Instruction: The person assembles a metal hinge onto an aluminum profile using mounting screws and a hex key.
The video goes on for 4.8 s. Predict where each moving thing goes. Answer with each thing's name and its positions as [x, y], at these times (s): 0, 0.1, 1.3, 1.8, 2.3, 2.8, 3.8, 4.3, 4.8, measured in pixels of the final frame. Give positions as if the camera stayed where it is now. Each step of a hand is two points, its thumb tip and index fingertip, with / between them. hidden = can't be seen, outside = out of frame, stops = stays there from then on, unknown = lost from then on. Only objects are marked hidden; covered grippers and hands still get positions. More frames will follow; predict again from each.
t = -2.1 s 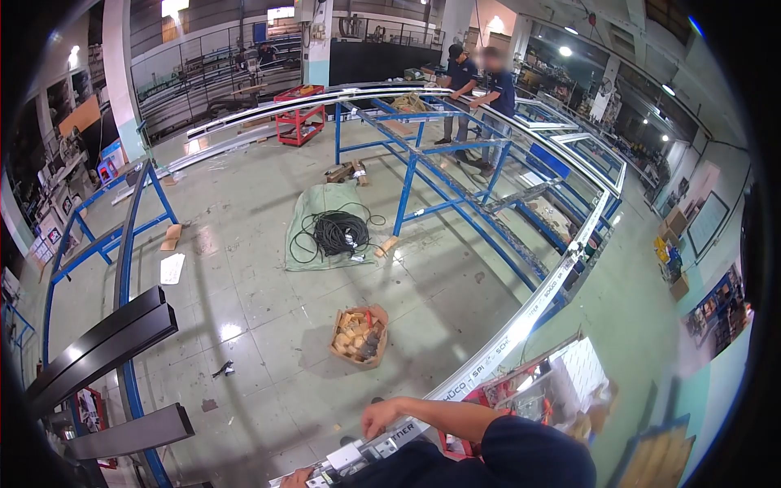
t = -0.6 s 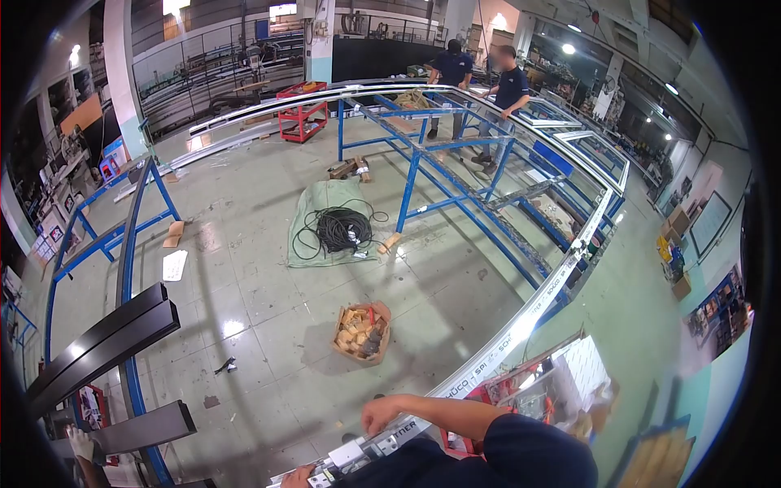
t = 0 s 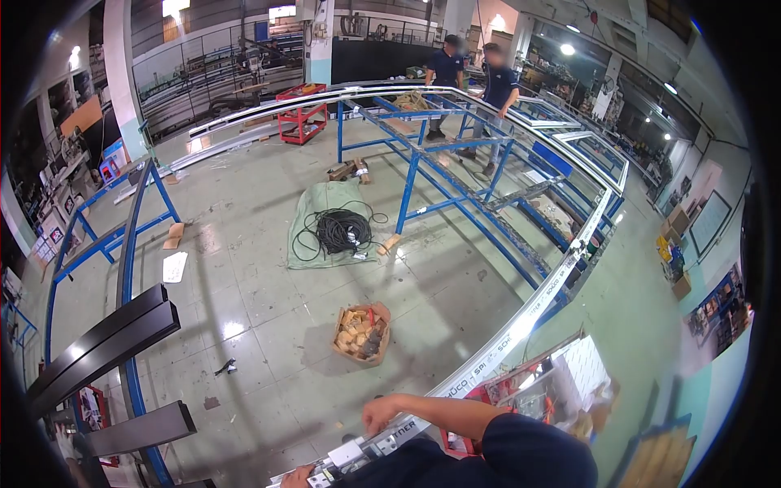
silver L-shaped hex key: hidden hidden hidden hidden hidden hidden [545, 411] [492, 373] [351, 401]
right hand: [371, 436]/[373, 432] [370, 436]/[376, 432] [366, 436]/[374, 431] [473, 396]/[475, 387] [534, 400]/[533, 402] [529, 400]/[526, 405] [534, 417]/[534, 418] [483, 383]/[478, 381] [352, 406]/[353, 411]

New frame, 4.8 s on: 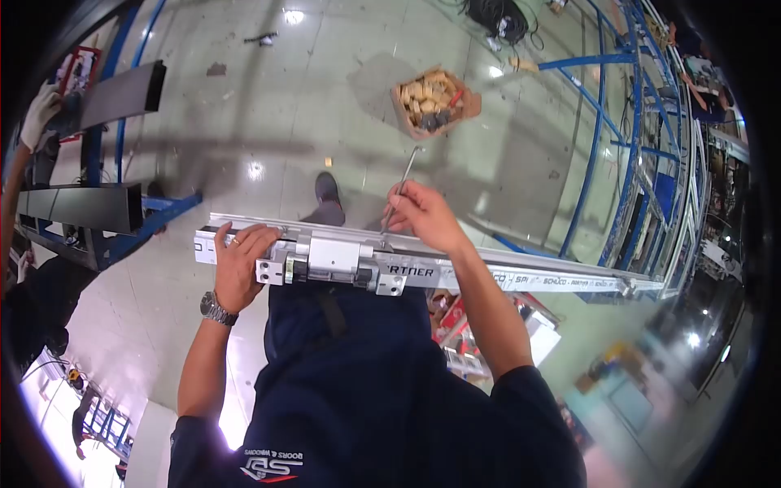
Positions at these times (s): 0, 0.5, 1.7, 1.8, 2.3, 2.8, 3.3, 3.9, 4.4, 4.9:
silver L-shaped hex key: [400, 190] [393, 218] [395, 196] [395, 196] [396, 200] [397, 201] [396, 204] [397, 204] [398, 202] [400, 198]
left hand: [270, 265]/[278, 233] [274, 266]/[277, 232] [262, 269]/[275, 240] [262, 269]/[275, 239] [260, 273]/[275, 244] [267, 275]/[276, 249] [260, 274]/[276, 247] [257, 277]/[277, 245] [259, 278]/[278, 247] [269, 271]/[277, 244]
right hand: [395, 199]/[389, 202] [393, 203]/[385, 208] [386, 208]/[386, 210] [385, 207]/[388, 212] [383, 210]/[384, 217] [384, 212]/[387, 220] [386, 215]/[387, 221] [387, 217]/[383, 217] [386, 217]/[388, 223] [392, 200]/[396, 206]

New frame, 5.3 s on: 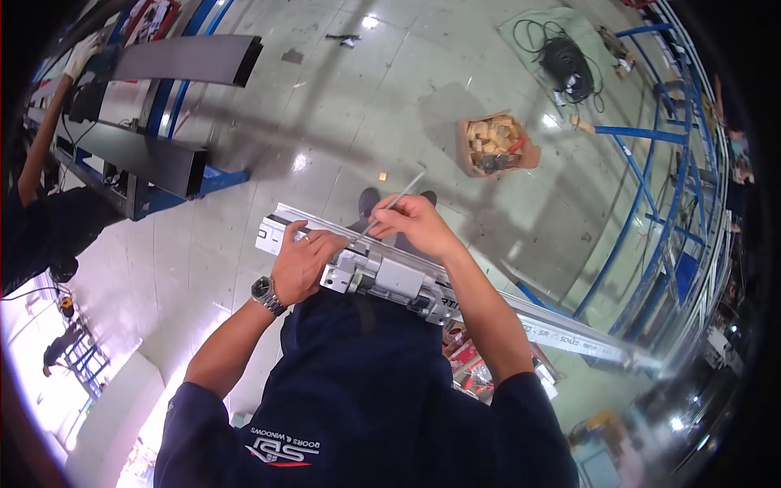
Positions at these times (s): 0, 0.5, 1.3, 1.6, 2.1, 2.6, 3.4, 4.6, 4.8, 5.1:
silver L-shaped hex key: [393, 203] [376, 195] [377, 193] [377, 194] [376, 196] [367, 190] [373, 201] stops
left hand: [329, 271]/[344, 244] [325, 266]/[342, 244] [365, 236]/[352, 233] [367, 238]/[354, 234] [368, 237]/[365, 234] [351, 228]/[358, 221] [366, 237]/[364, 239] [365, 231]/[359, 227] [365, 233]/[362, 228] [363, 231]/[366, 229]
right hand: [383, 211]/[377, 216] [365, 208]/[362, 213] [361, 202]/[362, 210] [371, 191]/[371, 199] [367, 190]/[369, 196] [352, 191]/[359, 195] [371, 188]/[368, 189] stops

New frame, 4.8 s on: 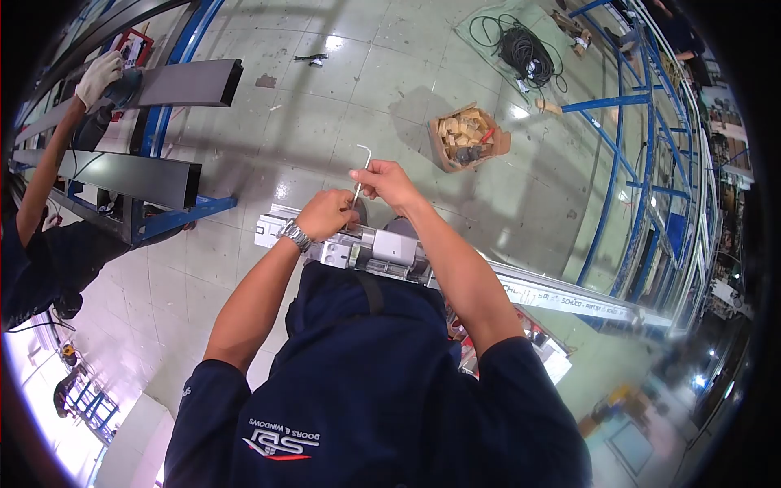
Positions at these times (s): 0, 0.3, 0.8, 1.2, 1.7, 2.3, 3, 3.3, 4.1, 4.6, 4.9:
silver L-shaped hex key: [359, 184] [359, 185] [364, 174] [451, 208] [452, 211] [448, 210] [445, 215] [445, 212] [447, 211] [449, 204] [442, 210]
left hand: [355, 215]/[352, 212] [353, 214]/[356, 213] [371, 223]/[369, 224] [425, 229]/[413, 233] [456, 232]/[442, 237] [446, 232]/[437, 239] [446, 229]/[438, 230] stops
right hand: [353, 173]/[358, 180] [356, 172]/[355, 178] [362, 162]/[362, 172] [451, 190]/[445, 200] [452, 195]/[444, 201] [468, 175]/[455, 180] [454, 173]/[459, 179] [454, 171]/[446, 165] [461, 171]/[448, 169] [457, 168]/[458, 162] [444, 171]/[448, 162]

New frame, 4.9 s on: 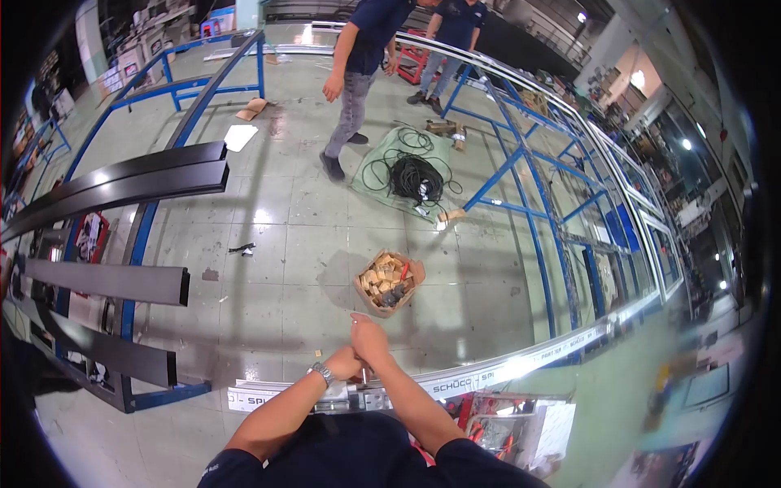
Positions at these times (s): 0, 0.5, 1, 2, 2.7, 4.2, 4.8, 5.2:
right hand: [351, 323]/[354, 314] [353, 323]/[359, 325] [349, 325]/[350, 324] [352, 323]/[352, 319] [355, 323]/[356, 321] [352, 324]/[351, 325] [398, 263]/[403, 261] [352, 319]/[355, 325]

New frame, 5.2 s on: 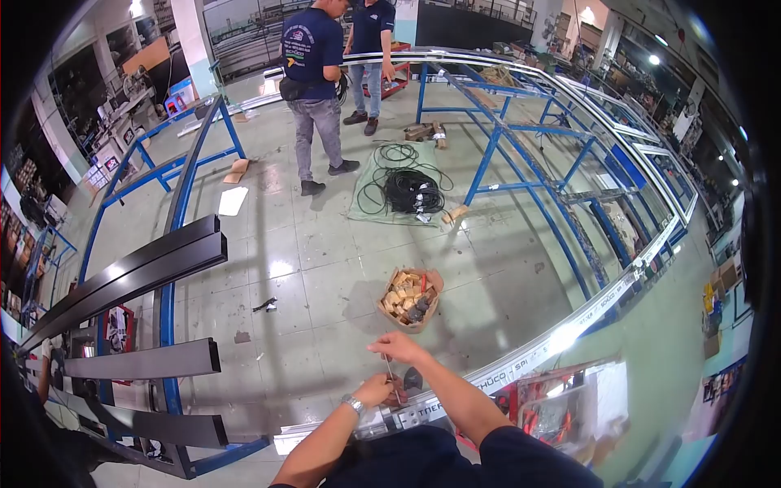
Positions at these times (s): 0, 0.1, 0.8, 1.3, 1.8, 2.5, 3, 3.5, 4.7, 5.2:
silver L-shaped hex key: [392, 376] [392, 376] [390, 375] [390, 377] [391, 377] [390, 375] [391, 379] [385, 372] [320, 385] [323, 391]
left hand: [399, 383]/[401, 385] [400, 382]/[402, 385] [398, 381]/[399, 385] [398, 381]/[401, 386] [397, 382]/[401, 385] [400, 381]/[401, 384] [397, 381]/[398, 384] [385, 376]/[391, 378] [328, 401]/[324, 407] [333, 403]/[327, 408]
right hand: [370, 347]/[376, 351] [369, 349]/[376, 346] [372, 350]/[383, 348] [368, 349]/[376, 352] [369, 348]/[375, 350] [379, 346]/[378, 354] [379, 352]/[374, 361] [370, 343]/[368, 350] [317, 376]/[315, 381] [317, 377]/[312, 381]

